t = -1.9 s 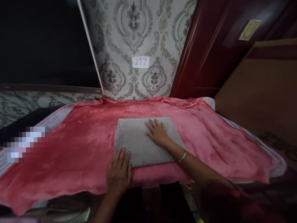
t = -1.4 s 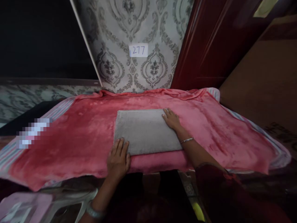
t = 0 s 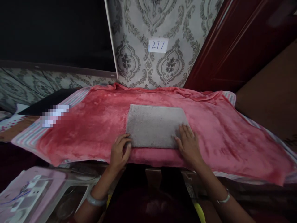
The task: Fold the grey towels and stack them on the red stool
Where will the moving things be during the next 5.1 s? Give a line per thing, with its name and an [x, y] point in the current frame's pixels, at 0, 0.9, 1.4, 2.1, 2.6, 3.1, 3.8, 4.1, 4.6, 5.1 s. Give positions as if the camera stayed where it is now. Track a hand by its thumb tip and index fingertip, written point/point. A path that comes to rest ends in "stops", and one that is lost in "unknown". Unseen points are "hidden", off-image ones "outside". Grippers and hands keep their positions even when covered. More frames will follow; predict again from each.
grey towel: [158, 126] [158, 126] [158, 126] [158, 126] [158, 126] [158, 125] [159, 125] [158, 126] [167, 85] [158, 124]
left hand: [129, 143]/[132, 140] [134, 127]/[135, 120] [144, 120]/[144, 112] [143, 121]/[143, 113] [134, 112]/[129, 106] [136, 107]/[130, 103] [137, 107]/[136, 108] [138, 108]/[136, 108] [134, 79]/[129, 72] [120, 121]/[123, 118]
right hand: [176, 136]/[177, 126] [177, 131]/[179, 123] [149, 119]/[146, 111] [181, 120]/[182, 113] [183, 120]/[182, 115] unknown

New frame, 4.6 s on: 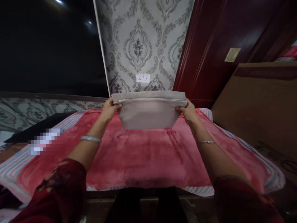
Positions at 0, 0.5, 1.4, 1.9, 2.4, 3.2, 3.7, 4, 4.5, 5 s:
grey towel: [149, 110] [147, 142] stops
left hand: [124, 107]/[120, 101] [112, 142]/[115, 139] [136, 143]/[136, 135] [117, 150]/[119, 144] [117, 152]/[119, 144] [119, 152]/[122, 145] [119, 152]/[122, 146] [113, 154]/[118, 148] [113, 155]/[118, 152] [112, 150]/[116, 145]
right hand: [176, 108]/[176, 101] [186, 147]/[180, 143] [169, 150]/[170, 141] [155, 147]/[157, 136] [129, 161]/[130, 148] [124, 145]/[125, 136] [166, 138]/[168, 132] [152, 141]/[152, 132] [125, 169]/[124, 154] [149, 152]/[147, 142]

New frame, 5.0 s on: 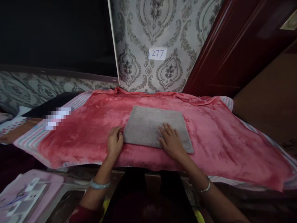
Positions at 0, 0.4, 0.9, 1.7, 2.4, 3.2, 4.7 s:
left hand: [121, 132]/[125, 127] [136, 126]/[137, 118] [136, 125]/[136, 118] [139, 125]/[137, 118] [150, 114]/[146, 109] [149, 113]/[149, 109] [152, 134]/[154, 126]
right hand: [159, 137]/[157, 128] [140, 128]/[136, 120] [168, 122]/[171, 115] [173, 114]/[176, 111] [173, 116]/[176, 112] [157, 113]/[159, 109] [177, 140]/[179, 131]

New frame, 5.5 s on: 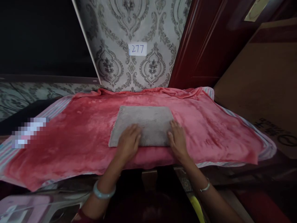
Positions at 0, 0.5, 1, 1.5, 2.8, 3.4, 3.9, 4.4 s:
left hand: [140, 137]/[143, 129] [134, 135]/[133, 125] [133, 134]/[131, 125] [121, 123]/[116, 117] [124, 127]/[122, 124] unknown
right hand: [168, 132]/[168, 121] [150, 135]/[152, 125] [170, 133]/[174, 124] [168, 125]/[169, 116] [172, 127]/[172, 128] [172, 125]/[172, 128] [167, 115]/[167, 118] [152, 113]/[151, 106]

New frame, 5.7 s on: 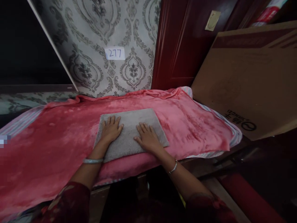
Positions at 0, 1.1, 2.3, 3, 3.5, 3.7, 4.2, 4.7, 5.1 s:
left hand: [122, 125]/[119, 117] [108, 144]/[108, 134] [111, 151]/[111, 141] stops
right hand: [134, 136]/[137, 126] [134, 137]/[134, 125] [133, 141]/[125, 138] [119, 150]/[120, 138] [156, 137]/[155, 130] [135, 135]/[131, 129] [156, 128]/[153, 126] [129, 136]/[131, 125] [155, 131]/[157, 123]

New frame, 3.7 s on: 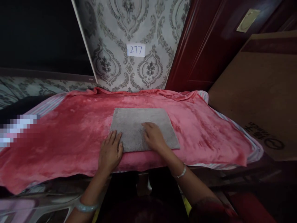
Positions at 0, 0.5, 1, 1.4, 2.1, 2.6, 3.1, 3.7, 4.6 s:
grey towel: [142, 128] [142, 128] [142, 128] [142, 128] [142, 128] [142, 128] [142, 128] [142, 128] [147, 108]
left hand: [120, 143]/[121, 133] [120, 143]/[120, 134] [120, 143]/[120, 133] [121, 143]/[121, 133] [122, 143]/[121, 134] [113, 136]/[110, 128] [113, 133]/[107, 123] [113, 142]/[114, 133] [100, 87]/[98, 84]
right hand: [146, 132]/[142, 125] [167, 128]/[163, 126] [139, 132]/[142, 121] [164, 131]/[167, 123] [163, 148]/[166, 135] [177, 134]/[179, 128] [171, 132]/[173, 125] [172, 138]/[171, 126] [192, 95]/[190, 95]

